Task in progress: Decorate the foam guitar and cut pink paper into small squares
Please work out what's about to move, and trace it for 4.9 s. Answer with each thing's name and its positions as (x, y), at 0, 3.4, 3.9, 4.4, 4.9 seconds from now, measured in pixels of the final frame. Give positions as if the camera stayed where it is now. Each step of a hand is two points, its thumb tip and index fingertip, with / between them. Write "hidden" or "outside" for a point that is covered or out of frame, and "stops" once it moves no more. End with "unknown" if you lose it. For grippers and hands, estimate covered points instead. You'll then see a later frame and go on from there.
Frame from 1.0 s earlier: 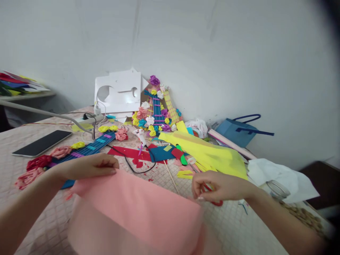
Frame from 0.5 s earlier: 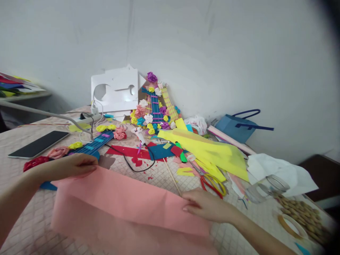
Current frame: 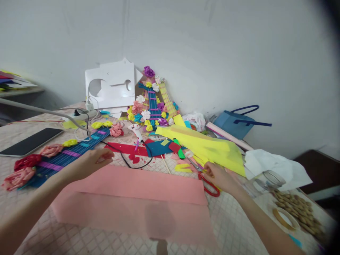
right hand: (204, 172)/(205, 171) (204, 172)/(208, 174) (197, 192)/(195, 188) (181, 201)/(176, 205) (185, 166)/(183, 168)

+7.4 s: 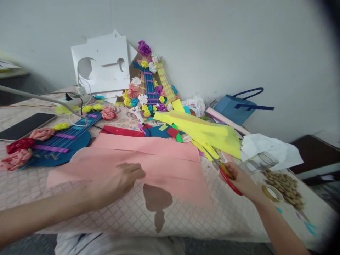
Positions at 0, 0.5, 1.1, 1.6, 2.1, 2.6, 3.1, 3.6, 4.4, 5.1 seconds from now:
pink paper sheet: (141, 164) (141, 158) (142, 156) (140, 156) (140, 154) (141, 154) (140, 155) (137, 153) stops
red and yellow scissors: (223, 170) (222, 159) (216, 169) (213, 168) (217, 168) (225, 175) (226, 178) (230, 180) (226, 184) (225, 185)
right hand: (220, 174)/(221, 170) (216, 162)/(219, 158) (210, 170)/(213, 167) (207, 171)/(210, 167) (213, 171)/(216, 168) (222, 178)/(222, 170) (225, 182)/(224, 172) (231, 186)/(228, 177) (229, 191)/(225, 180) (228, 190)/(227, 183)

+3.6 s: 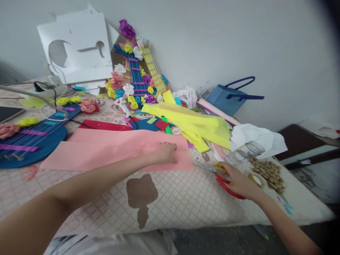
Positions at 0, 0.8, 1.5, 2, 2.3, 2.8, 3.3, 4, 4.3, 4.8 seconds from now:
red and yellow scissors: (218, 171) (214, 175) (213, 176) (214, 177) (213, 176) (210, 176) (209, 175) (208, 176) (205, 175) (204, 176)
left hand: (176, 161)/(174, 153) (176, 154)/(179, 149) (182, 168)/(192, 165) stops
right hand: (218, 177)/(216, 168) (216, 181)/(212, 171) (216, 181)/(214, 174) (217, 180)/(217, 175) (216, 181)/(214, 174) (214, 180)/(214, 174) (213, 180)/(211, 173) (212, 180)/(211, 174) (209, 179)/(207, 172) (208, 180)/(208, 174)

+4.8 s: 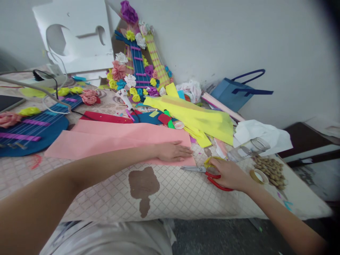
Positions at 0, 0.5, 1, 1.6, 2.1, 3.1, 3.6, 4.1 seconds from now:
red and yellow scissors: (206, 170) (202, 169) (203, 170) (198, 169) (198, 169) (190, 169) (191, 168) (185, 168)
left hand: (184, 161)/(195, 158) (184, 161)/(194, 158) (183, 159)/(194, 155) (175, 160)/(187, 158) (175, 160)/(186, 158) (175, 160)/(186, 158) (174, 156)/(185, 153) (165, 158)/(176, 155)
right hand: (210, 174)/(210, 168) (206, 175)/(206, 167) (207, 176)/(206, 168) (202, 176)/(202, 167) (202, 177)/(202, 167) (194, 176)/(193, 166) (194, 176)/(194, 167) (189, 176)/(189, 166)

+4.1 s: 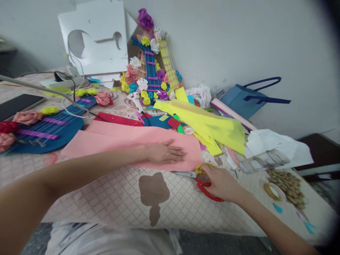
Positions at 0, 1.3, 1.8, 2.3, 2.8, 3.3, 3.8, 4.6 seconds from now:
red and yellow scissors: (195, 176) (193, 176) (188, 174) (186, 174) (185, 174) (181, 173) stops
left hand: (175, 164)/(187, 162) (171, 160)/(183, 158) (171, 160)/(183, 158) (171, 161)/(183, 158) (171, 161)/(183, 158) (160, 157)/(173, 155) stops
right hand: (200, 185)/(200, 174) (197, 185)/(198, 175) (194, 181)/(192, 173) (189, 184)/(190, 172) (188, 183)/(189, 173) (186, 181)/(185, 171) (181, 183)/(184, 171) (184, 180)/(185, 171)

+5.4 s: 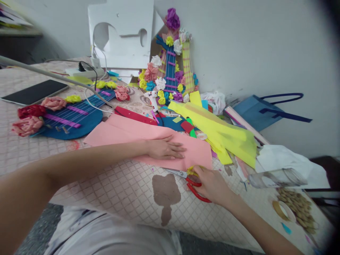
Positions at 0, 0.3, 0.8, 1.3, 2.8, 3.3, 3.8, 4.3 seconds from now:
pink paper sheet: (150, 142) (150, 142) (150, 143) (150, 143) (151, 143) (154, 146) (155, 148) (156, 150)
red and yellow scissors: (187, 176) (185, 174) (183, 175) (178, 172) (197, 188) (218, 151) (206, 148) hidden
left hand: (174, 160)/(186, 160) (174, 160)/(186, 160) (174, 160)/(185, 159) (174, 159)/(186, 160) (179, 162)/(190, 162) (156, 162)/(165, 160) (147, 164)/(149, 168) (154, 168)/(153, 171)
right hand: (190, 184)/(192, 175) (188, 184)/(190, 174) (186, 183)/(188, 174) (178, 184)/(184, 172) (202, 196)/(200, 187) (214, 154)/(218, 153) (205, 148)/(208, 146) unknown

